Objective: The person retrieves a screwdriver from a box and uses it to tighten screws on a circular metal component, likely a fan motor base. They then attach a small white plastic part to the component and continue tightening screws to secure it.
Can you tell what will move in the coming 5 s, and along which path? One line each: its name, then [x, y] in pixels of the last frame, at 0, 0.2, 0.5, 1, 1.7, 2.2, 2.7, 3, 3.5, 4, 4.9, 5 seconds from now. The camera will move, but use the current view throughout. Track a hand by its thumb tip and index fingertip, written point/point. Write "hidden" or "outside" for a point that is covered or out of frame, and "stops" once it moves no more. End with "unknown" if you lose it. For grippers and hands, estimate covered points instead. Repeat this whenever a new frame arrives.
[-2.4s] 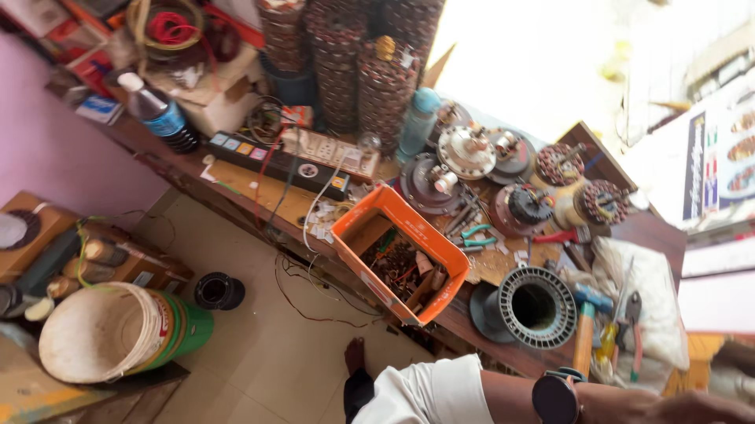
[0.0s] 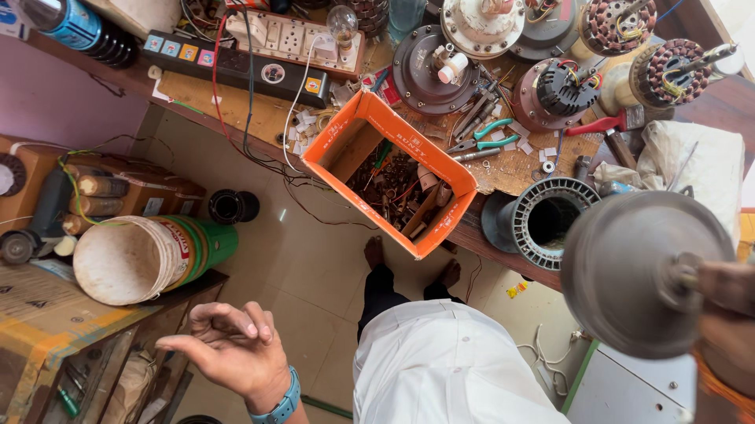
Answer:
grey round metal fan motor: hidden [616, 241] [582, 227] [581, 215] [624, 227] [600, 226] [624, 233] [589, 227] [562, 210] [602, 224] stops
left hand: [158, 348]/[228, 315] [167, 366]/[239, 321] [189, 350]/[269, 307] [287, 313]/[350, 279] [557, 238]/[587, 208] [567, 233]/[584, 217] [583, 234]/[612, 210] [561, 224]/[556, 207] [499, 213]/[478, 195] [404, 259]/[404, 256] [355, 231]/[370, 234] [369, 208]/[387, 210]

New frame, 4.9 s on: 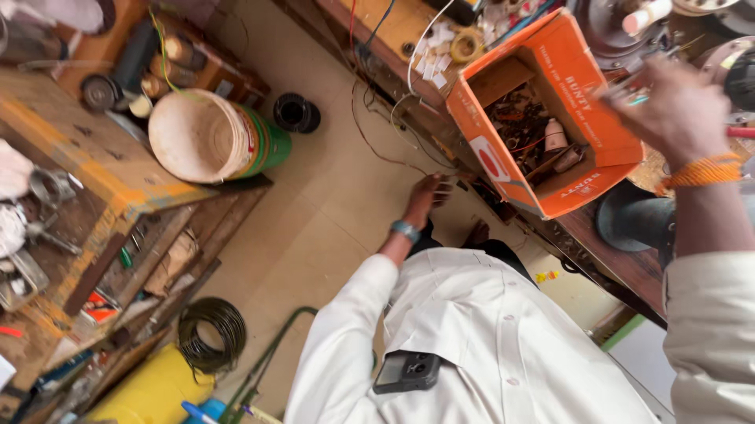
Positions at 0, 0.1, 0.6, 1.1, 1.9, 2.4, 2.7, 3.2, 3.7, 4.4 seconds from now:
open orange cardboard box: [545, 118] [547, 115] [540, 141] [482, 189] [240, 374] [205, 365] [167, 373] [167, 366] [137, 369] [115, 353]
green-handled screwdriver: hidden hidden [632, 228] [596, 227] [312, 325] [258, 325] [218, 327] [212, 316] [192, 322] [168, 328]
left hand: [441, 166]/[454, 173] [466, 146]/[479, 154] [451, 177]/[478, 172] [414, 200]/[443, 187] [244, 374]/[262, 342] [216, 356]/[237, 325] [192, 381]/[209, 355] [228, 382]/[218, 361] [198, 382]/[196, 363] [120, 342]/[120, 335]
right hand: [595, 103]/[630, 86] [564, 120]/[574, 100] [578, 181]/[573, 177] [541, 189]/[537, 180] [264, 335]/[268, 323] [223, 339]/[225, 321] [190, 335]/[198, 324] [192, 328]/[201, 319] [157, 348]/[164, 335] [135, 332]/[138, 322]

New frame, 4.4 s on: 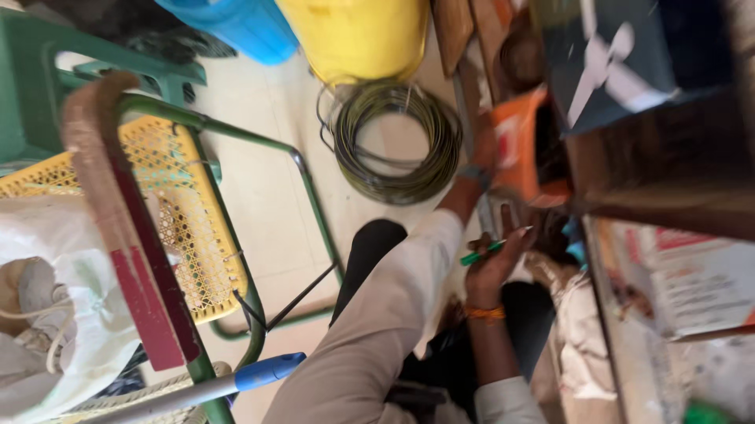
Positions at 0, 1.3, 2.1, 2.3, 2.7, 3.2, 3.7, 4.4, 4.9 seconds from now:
open orange cardboard box: [525, 147] [549, 146] [549, 146] [549, 146] [549, 146] [549, 146] [549, 146] hidden hidden
green-handled screwdriver: [481, 252] [485, 275] [502, 253] [499, 252] [494, 256] [491, 293] outside outside outside
left hand: [523, 100]/[532, 93] [465, 127]/[463, 136] [611, 63]/[630, 47] [606, 62]/[627, 37] [649, 112]/[646, 105] [574, 146]/[579, 134] [530, 261]/[531, 244] outside outside
right hand: [530, 208]/[535, 191] [467, 265]/[466, 260] [484, 244]/[479, 240] [481, 246]/[476, 241] [476, 242]/[470, 239] [473, 264]/[464, 264] outside outside outside

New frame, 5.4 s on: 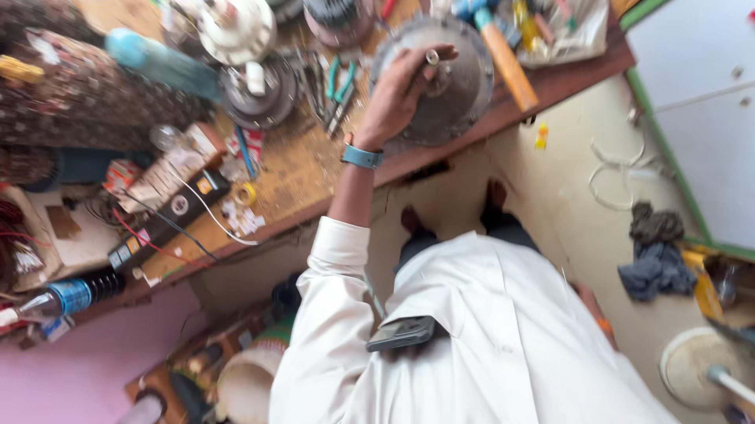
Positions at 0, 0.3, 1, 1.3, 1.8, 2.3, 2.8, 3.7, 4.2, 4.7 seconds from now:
grey round metal fan motor: [433, 80] [442, 94] [430, 83] [429, 81] [429, 80] [431, 79] [424, 81] stops
green-handled screwdriver: [575, 268] [575, 246] [576, 201] [573, 188] [565, 204] [567, 193] [542, 84] [453, 41] [473, 49] [469, 54]
left hand: [431, 71]/[445, 46] [430, 84]/[408, 79] [428, 90]/[428, 65] [430, 82]/[425, 62] [434, 77]/[428, 61] [427, 76]/[427, 46] [431, 63]/[415, 57] [428, 64]/[426, 44] [432, 66]/[426, 42] [434, 69]/[427, 43]
right hand: [549, 272]/[553, 258] [590, 190]/[583, 188] [559, 192]/[554, 193] [553, 176]/[546, 174] [551, 196]/[550, 193] [558, 179]/[554, 181] [555, 77]/[537, 75] [451, 34]/[461, 22] [464, 55]/[456, 42] [472, 58]/[464, 48]

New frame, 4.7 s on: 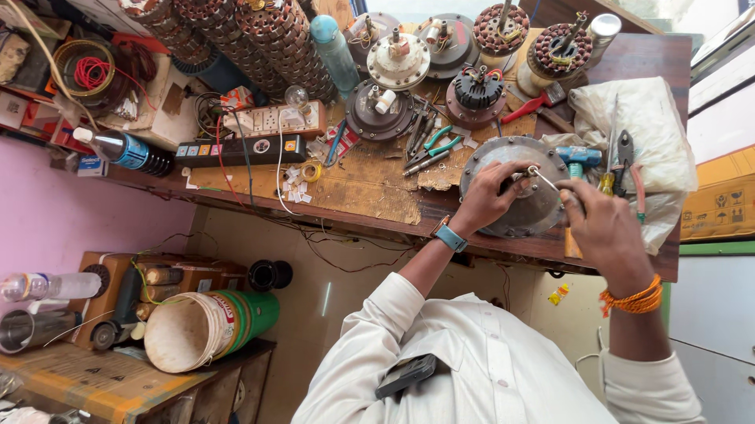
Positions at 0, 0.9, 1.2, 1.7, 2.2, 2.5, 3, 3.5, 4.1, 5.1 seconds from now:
green-handled screwdriver: [562, 191] [652, 160] [560, 178] [546, 176] [546, 179] [549, 177] [554, 165] [557, 179] [558, 181] [551, 173]
left hand: [527, 184]/[534, 163] [523, 172]/[529, 152] [513, 163]/[518, 157] [514, 170]/[516, 161] [520, 169]/[524, 160] [524, 169]/[524, 160] [527, 167]/[527, 156] [528, 168]/[531, 158] [525, 176]/[526, 159] [506, 162]/[511, 157]
right hand: [562, 195]/[560, 184] [642, 150]/[627, 162] [541, 168]/[540, 168] [527, 168]/[535, 158] [530, 175]/[537, 161] [533, 175]/[541, 162] [537, 168]/[547, 163] [539, 168]/[536, 168] [530, 172]/[537, 168] [530, 170]/[527, 163]

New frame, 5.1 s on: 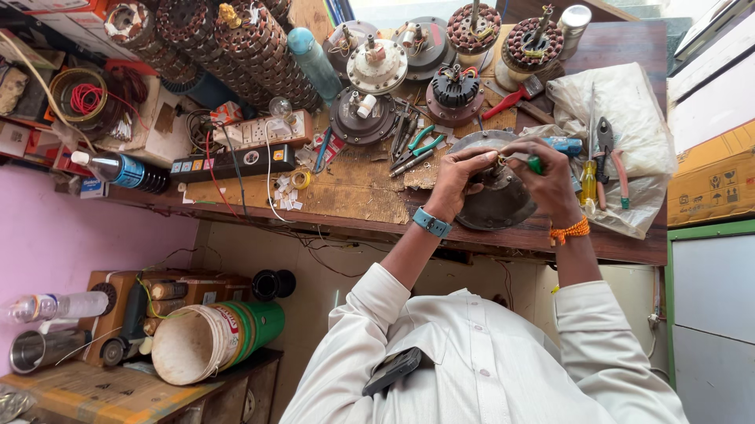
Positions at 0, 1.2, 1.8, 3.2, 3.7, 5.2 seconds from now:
grey round metal fan motor: [494, 180] [495, 183] [491, 181] [483, 182] [478, 182] [476, 184]
green-handled screwdriver: [532, 163] [583, 215] [556, 220] [497, 194] [494, 194] [477, 199]
left hand: [489, 154]/[493, 149] [499, 176]/[500, 160] [490, 172]/[496, 161] [472, 167]/[478, 161] [465, 168]/[471, 162] [461, 171]/[465, 162]
right hand: [511, 160]/[508, 153] [581, 224]/[587, 204] [557, 225]/[554, 212] [494, 198]/[491, 186] [492, 198]/[489, 184] [480, 207]/[478, 188]

